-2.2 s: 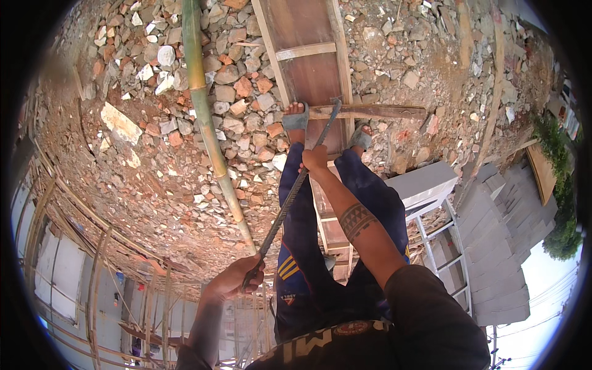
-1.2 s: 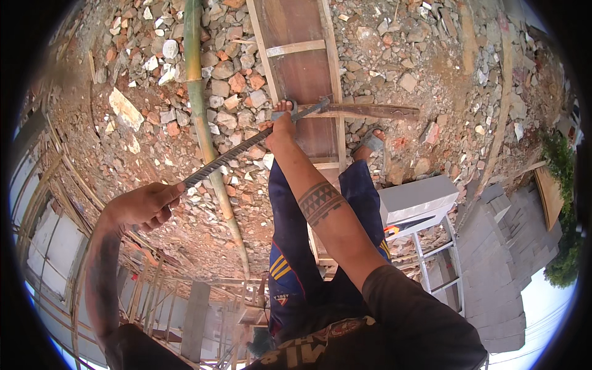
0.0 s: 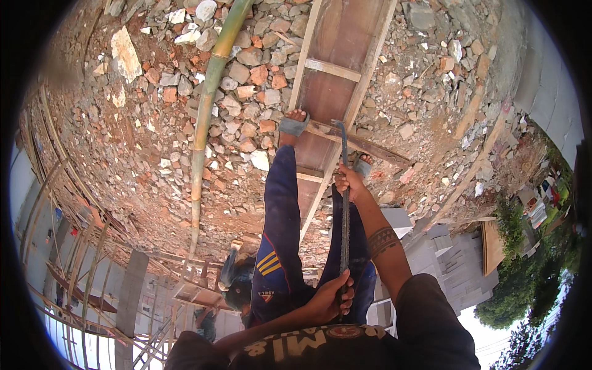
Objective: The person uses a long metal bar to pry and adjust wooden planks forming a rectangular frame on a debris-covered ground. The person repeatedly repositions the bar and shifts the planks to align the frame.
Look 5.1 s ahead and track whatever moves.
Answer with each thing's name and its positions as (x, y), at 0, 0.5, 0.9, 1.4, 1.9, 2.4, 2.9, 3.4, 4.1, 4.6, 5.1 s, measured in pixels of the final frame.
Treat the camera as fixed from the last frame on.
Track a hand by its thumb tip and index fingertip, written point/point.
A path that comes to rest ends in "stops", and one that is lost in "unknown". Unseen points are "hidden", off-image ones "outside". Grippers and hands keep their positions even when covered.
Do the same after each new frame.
long ribbed metal crowbar: (346, 213) (360, 217) (363, 233) (349, 251) (337, 260) (330, 235) (340, 230) (338, 216) (351, 212) (392, 211) (420, 194)
short weathered wooden plank: (359, 143) (359, 143) (359, 143) (359, 143) (359, 143) (349, 135) (347, 132) (356, 129) (360, 117) (351, 114) (351, 114)
left hand: (346, 271)/(349, 285) (368, 269)/(373, 278) (347, 273)/(347, 268) (349, 277)/(350, 270) (343, 283)/(341, 263) (325, 318)/(322, 294) (331, 309)/(342, 299) (314, 320)/(316, 308) (359, 300)/(354, 294) (440, 264)/(430, 268) (464, 244)/(459, 241)
right hand: (341, 161)/(341, 170) (355, 178)/(350, 182) (423, 196)/(418, 194) (429, 213)/(429, 210) (416, 157)/(421, 152) (365, 150)/(369, 127) (371, 145)/(369, 133) (373, 127)/(364, 119) (369, 114)/(363, 108) (374, 157)/(379, 162) (387, 159)/(387, 164)

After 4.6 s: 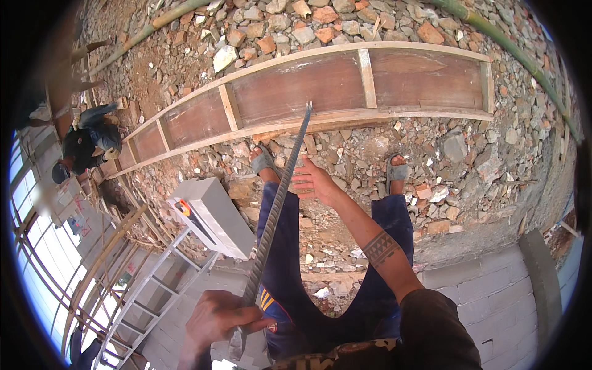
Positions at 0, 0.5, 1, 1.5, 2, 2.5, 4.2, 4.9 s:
long ribbed metal crowbar: (276, 211) (321, 229) (278, 235) (303, 221) (310, 210) (323, 197) (268, 228) (202, 129)
left hand: (270, 325)/(254, 318) (328, 331)/(328, 323) (214, 320)/(238, 337) (283, 288)/(295, 273) (308, 288)/(322, 299) (337, 290)/(352, 305) (222, 301)/(215, 289) (115, 155)/(112, 153)
right hand: (306, 158)/(300, 170) (318, 170)/(313, 173) (309, 173)/(312, 180) (309, 168)/(312, 179) (316, 184)/(323, 192) (324, 195)/(332, 203) (299, 162)/(298, 170) (258, 109)/(257, 110)

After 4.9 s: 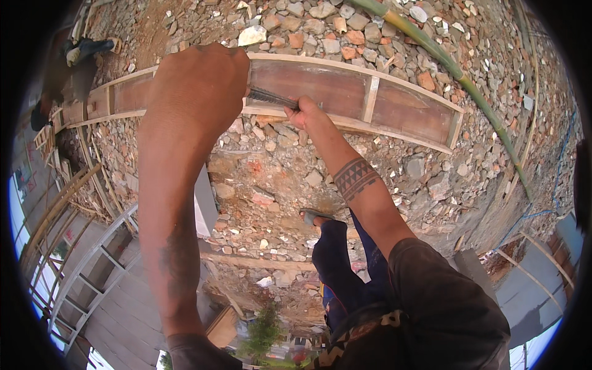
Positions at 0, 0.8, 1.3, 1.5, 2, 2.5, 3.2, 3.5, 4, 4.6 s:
long ribbed metal crowbar: (268, 97) (308, 192) (323, 193) (319, 191) (326, 180) (325, 182) (318, 185) (320, 185) (325, 175) (322, 170)
left hand: (240, 83)/(226, 78) (304, 272)/(290, 262) (327, 267)/(324, 276) (316, 261)/(314, 271) (317, 236)/(314, 243) (317, 234)/(316, 241) (311, 238)/(309, 246) (315, 241)/(311, 250) (317, 229)/(312, 233) (311, 221)/(300, 218)
right hand: (291, 97)/(290, 98) (305, 152)/(305, 163) (322, 176)/(320, 193) (312, 184)/(314, 198) (318, 181)/(320, 189) (323, 178)/(326, 183) (312, 170)/(314, 178) (320, 159)/(321, 173) (321, 160)/(322, 167) (317, 161)/(318, 168)

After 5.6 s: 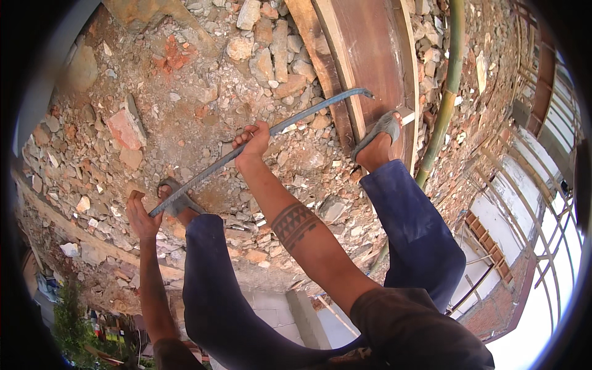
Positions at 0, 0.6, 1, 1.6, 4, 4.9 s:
long ribbed metal crowbar: (250, 142) (253, 148) (308, 226) (315, 224) (516, 104) (494, 123)
short weathered wooden plank: (326, 70) (326, 70) (326, 70) (326, 70) (321, 86) (325, 83)
left hand: (159, 201)/(142, 193) (164, 218)/(155, 226) (261, 363)/(247, 365) (284, 354)/(271, 355) unknown
right hand: (259, 121)/(252, 133) (263, 121)/(258, 137) (327, 150)/(315, 168) (322, 161)/(315, 181) (341, 137)/(353, 123) (347, 119)/(358, 104)

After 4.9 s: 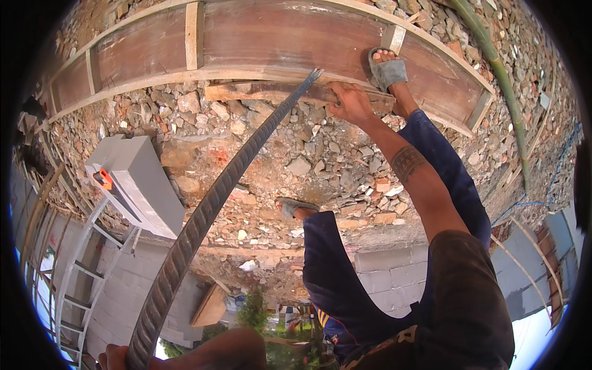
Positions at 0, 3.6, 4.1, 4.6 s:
long ribbed metal crowbar: (217, 190) hidden (229, 172) (259, 184)
short weathered wooden plank: (301, 93) (291, 96) (288, 95) (286, 94)

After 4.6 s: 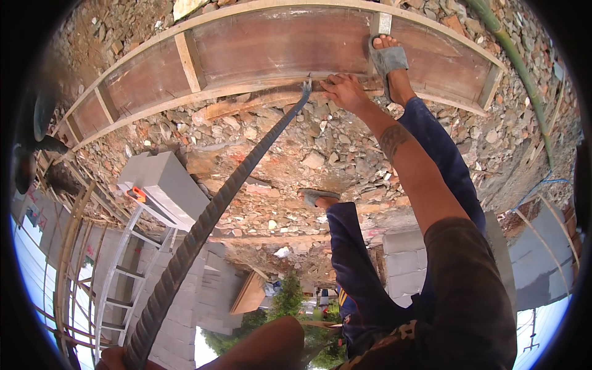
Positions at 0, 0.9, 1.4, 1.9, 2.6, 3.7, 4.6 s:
long ribbed metal crowbar: (251, 200) (286, 199) (312, 218) (323, 235) (345, 236) (276, 236) (297, 232)
right hand: (326, 94)/(323, 83) (327, 96)/(326, 82) (323, 105)/(337, 88) (328, 122)/(324, 139) (316, 132)/(319, 147) (317, 109)/(321, 115) (321, 105)/(319, 108)

